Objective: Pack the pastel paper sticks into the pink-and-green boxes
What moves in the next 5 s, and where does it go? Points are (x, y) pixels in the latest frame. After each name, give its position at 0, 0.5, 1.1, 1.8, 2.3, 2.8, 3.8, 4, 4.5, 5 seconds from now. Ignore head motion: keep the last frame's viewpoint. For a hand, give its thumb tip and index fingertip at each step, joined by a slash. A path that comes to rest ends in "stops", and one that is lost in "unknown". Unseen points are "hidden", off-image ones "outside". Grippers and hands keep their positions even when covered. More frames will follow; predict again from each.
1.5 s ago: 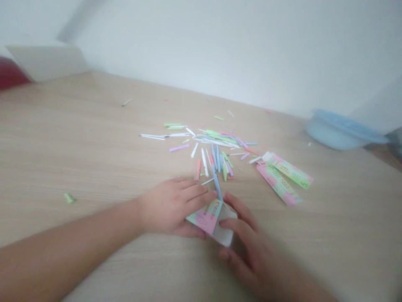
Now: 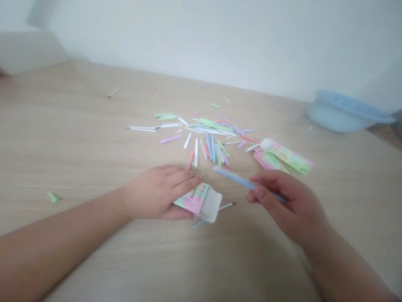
pink-and-green box: (197, 202) (198, 203) (196, 195) (189, 181) (177, 178) (199, 213) (193, 189) (194, 185) (189, 183) (189, 194)
pastel blue stick: (245, 183) (228, 206) (221, 198) (206, 179) (185, 173) (212, 213) (210, 189) (211, 178) (224, 166) (232, 155)
short blue cap: (199, 223) (199, 223) (199, 223) (199, 203) (200, 191) hidden hidden hidden hidden (212, 168)
left hand: (192, 216)/(202, 181) (191, 215)/(201, 183) (194, 209)/(200, 177) (187, 203)/(192, 160) (171, 206)/(179, 149) (195, 233)/(206, 188) (195, 205)/(199, 174) (193, 200)/(197, 169) (186, 204)/(191, 164) (184, 217)/(195, 170)
right hand: (253, 188)/(248, 183) (224, 211)/(221, 207) (236, 301)/(221, 266) (203, 203)/(187, 194) (205, 196)/(192, 185) (206, 198)/(200, 184) (208, 192)/(203, 186) (224, 180)/(219, 177) (244, 162)/(240, 168) (228, 190)/(220, 187)

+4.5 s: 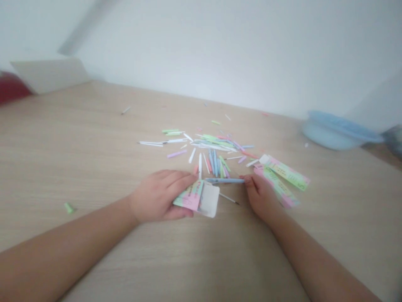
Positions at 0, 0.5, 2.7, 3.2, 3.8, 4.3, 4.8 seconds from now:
pink-and-green box: (195, 197) (196, 208) (201, 200) (200, 199) (201, 200) (200, 198) (202, 205)
pastel blue stick: (226, 180) (235, 171) stops
white stick: (200, 165) (200, 165) (199, 165) (204, 154) (243, 200) (223, 201) (216, 198)
left hand: (192, 217)/(197, 179) (191, 230)/(201, 185) (200, 213)/(203, 183) (200, 213)/(201, 184) (200, 214)/(203, 183) (198, 214)/(201, 182) (200, 221)/(204, 188)
right hand: (245, 178)/(241, 182) (231, 205)/(224, 201) (192, 166)/(200, 167) (200, 159)/(204, 166) (235, 197)/(237, 200) (232, 211)/(240, 202) (222, 208)/(219, 212)

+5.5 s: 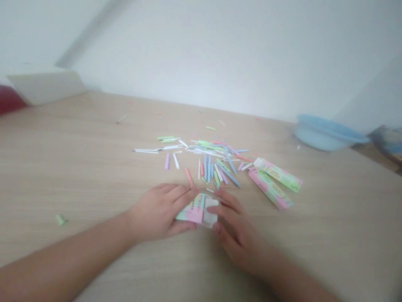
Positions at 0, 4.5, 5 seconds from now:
pink-and-green box: (270, 189) (202, 236) (198, 220)
left hand: (195, 226)/(198, 192) (188, 245)/(196, 223) (161, 242)/(189, 216)
right hand: (216, 227)/(206, 211) (203, 170)/(208, 161) (204, 171)/(205, 169)

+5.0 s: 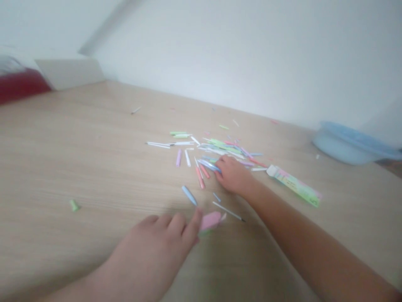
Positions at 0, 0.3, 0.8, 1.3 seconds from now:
pink-and-green box: (207, 223) (201, 220) (194, 219) (196, 225)
pastel blue stick: hidden hidden (221, 192) (233, 209)
left hand: (169, 242)/(199, 218) (176, 227)/(192, 208) (182, 218)/(184, 205) (189, 243)/(190, 208)
right hand: (216, 172)/(216, 169) (216, 172)/(218, 172) (221, 205)/(224, 202) (238, 215)/(234, 213)

